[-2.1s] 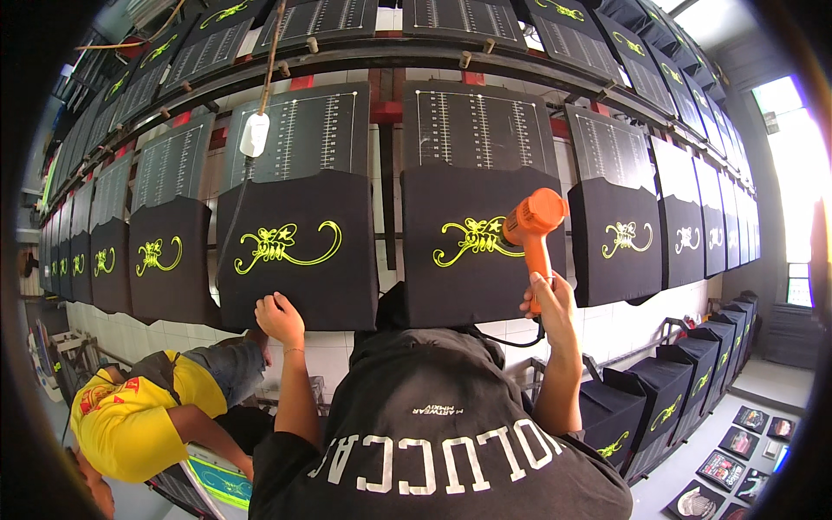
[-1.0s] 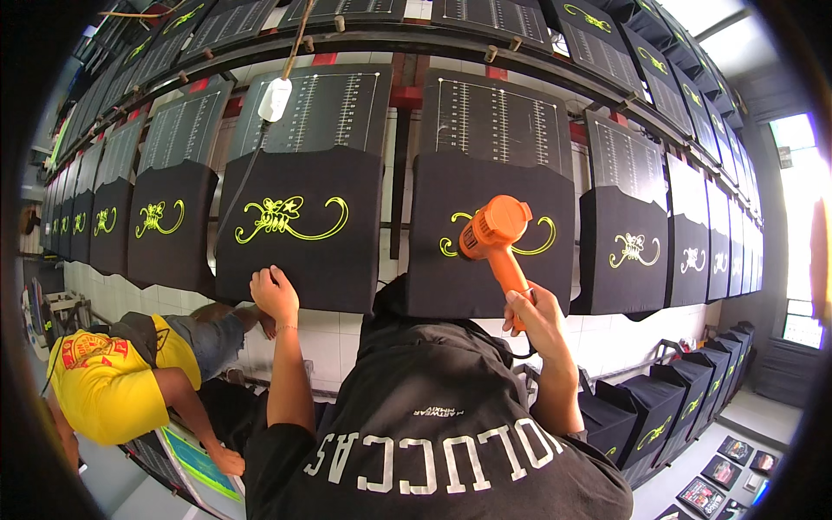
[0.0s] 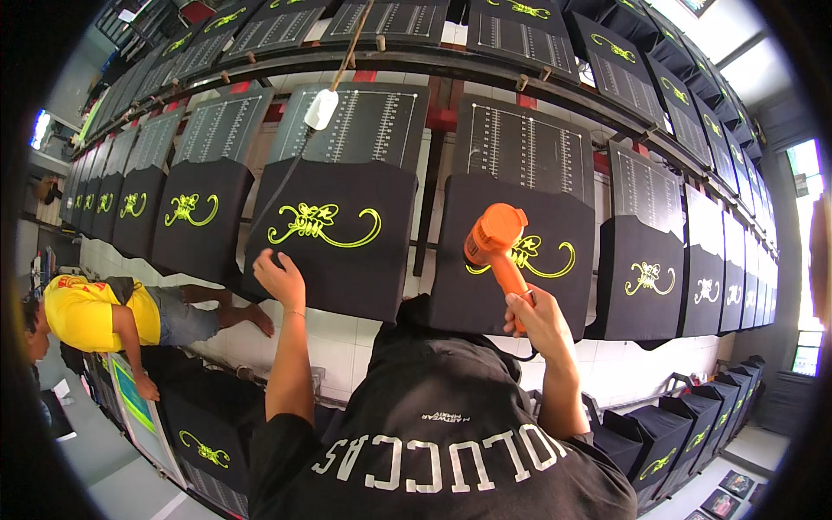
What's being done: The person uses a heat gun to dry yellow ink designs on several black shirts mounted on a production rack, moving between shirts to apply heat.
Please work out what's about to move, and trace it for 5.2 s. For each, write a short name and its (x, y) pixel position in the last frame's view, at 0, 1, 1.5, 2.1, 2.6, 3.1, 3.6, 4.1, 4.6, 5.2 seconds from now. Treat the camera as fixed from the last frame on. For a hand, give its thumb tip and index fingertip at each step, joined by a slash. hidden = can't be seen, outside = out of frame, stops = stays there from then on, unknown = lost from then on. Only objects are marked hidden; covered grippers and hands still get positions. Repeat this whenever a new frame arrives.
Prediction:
orange heat gun: (498, 243) (357, 187) (355, 191) (368, 191) (371, 211) (354, 226) (332, 226) (308, 208) (305, 202) (287, 213)
power cord with white socket: (321, 109) (135, 161) (111, 154) (177, 117) (193, 125) (187, 99) (167, 109) stops
left hand: (282, 253)/(271, 251) (141, 255)/(144, 262) (137, 241)/(142, 251) (157, 229)/(161, 238) (163, 228)/(160, 228) (159, 235)/(150, 234) (187, 251)/(176, 261) (193, 252)/(182, 259) (184, 251)/(174, 260) (182, 250)/(172, 260)
right hand: (508, 295)/(508, 301) (352, 230)/(360, 243) (345, 236)/(352, 247) (357, 233)/(362, 247) (358, 254)/(363, 267) (345, 276)/(351, 283) (327, 276)/(335, 281) (308, 255)/(320, 262) (297, 249)/(305, 258) (280, 256)/(293, 261)

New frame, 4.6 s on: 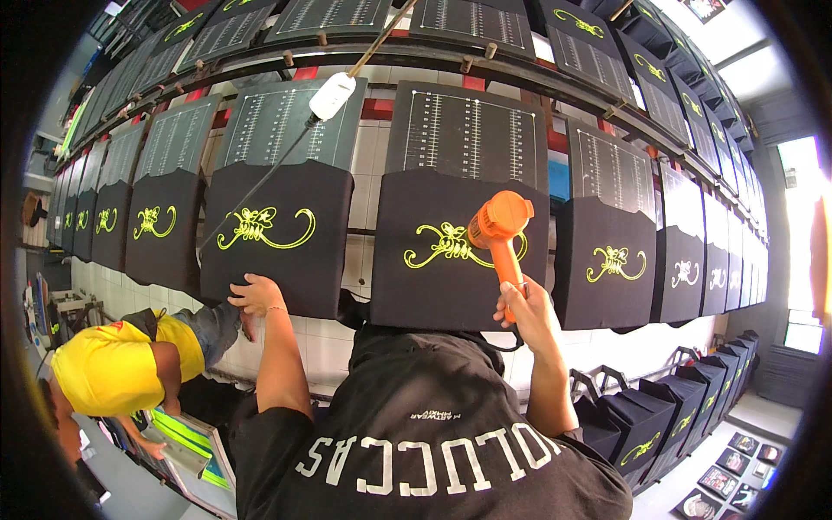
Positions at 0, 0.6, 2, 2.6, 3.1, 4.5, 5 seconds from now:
orange heat gun: (501, 233) (477, 242) (505, 226) (478, 218) (471, 210) (455, 232) (488, 229)
right hand: (505, 283)/(500, 288) (489, 292)/(485, 293) (509, 274)/(505, 279) (491, 266)/(488, 272) (481, 260)/(480, 266) (472, 285)/(471, 285) (498, 276)/(493, 281)

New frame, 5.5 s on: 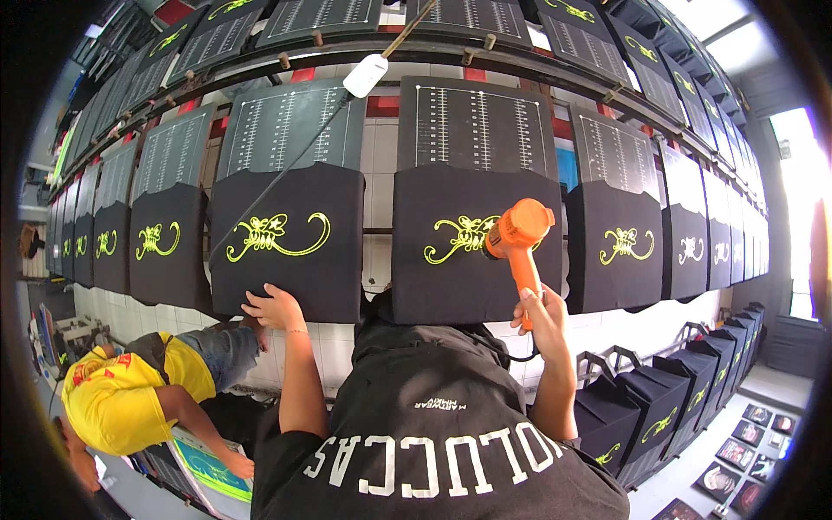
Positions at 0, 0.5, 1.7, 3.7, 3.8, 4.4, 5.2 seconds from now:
orange heat gun: (519, 240) (488, 232) (454, 252) (292, 202) (293, 203) (310, 200) (309, 229)
power cord with white socket: (365, 75) (365, 75) (219, 102) (131, 189) (133, 187) (136, 176) (128, 170)
left hand: (266, 285)/(246, 294) (234, 261)/(213, 261) (196, 252)/(198, 261) (134, 270)/(132, 272) (134, 269)/(132, 272) (135, 267)/(134, 269) (142, 248)/(134, 239)
right hand: (525, 287)/(518, 290) (490, 281)/(485, 286) (460, 306)/(459, 310) (287, 248)/(295, 259) (286, 249)/(295, 259) (300, 247)/(307, 257) (299, 278)/(306, 288)

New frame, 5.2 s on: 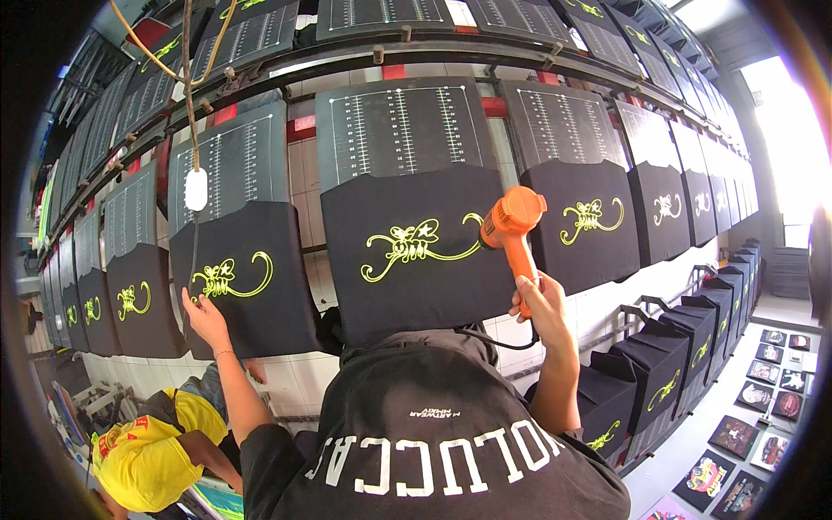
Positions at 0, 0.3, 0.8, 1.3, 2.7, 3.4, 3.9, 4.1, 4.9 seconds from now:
orange heat gun: (512, 229) (506, 240) (482, 247) (457, 242) (450, 208) (446, 230) (415, 221) (404, 214) (438, 243)
left hand: (199, 297)/(184, 289) (200, 312)/(181, 312) (216, 327)/(201, 337) (221, 324)/(208, 333) (233, 322)/(219, 329) (209, 342)/(213, 354) stops
right hand: (519, 276)/(516, 285) (521, 287)/(514, 294) (496, 299)/(493, 302) (475, 294)/(475, 297) (461, 258)/(460, 265) (456, 281)/(453, 289) (427, 273)/(428, 283) (417, 264)/(419, 275) (450, 292)/(450, 297)

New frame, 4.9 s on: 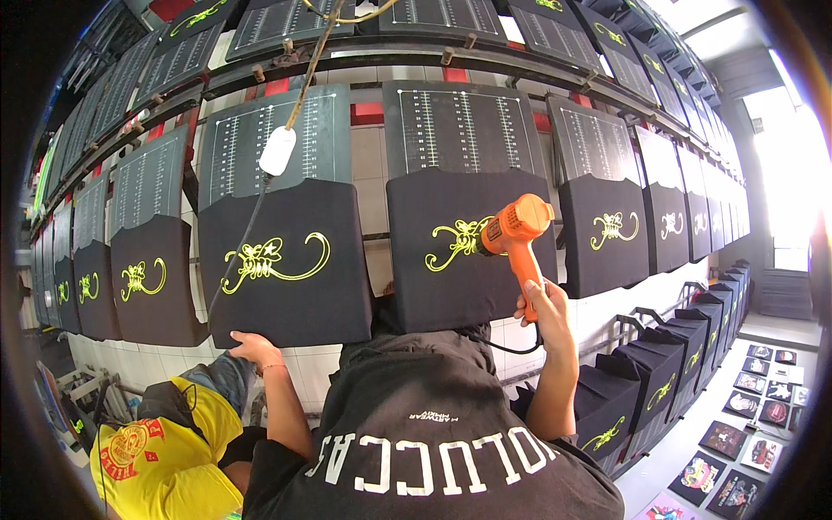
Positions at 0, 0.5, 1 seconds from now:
orange heat gun: (516, 237) (510, 239) (498, 232)
right hand: (527, 280)/(522, 286) (521, 286)/(515, 292) (505, 282)/(500, 286)

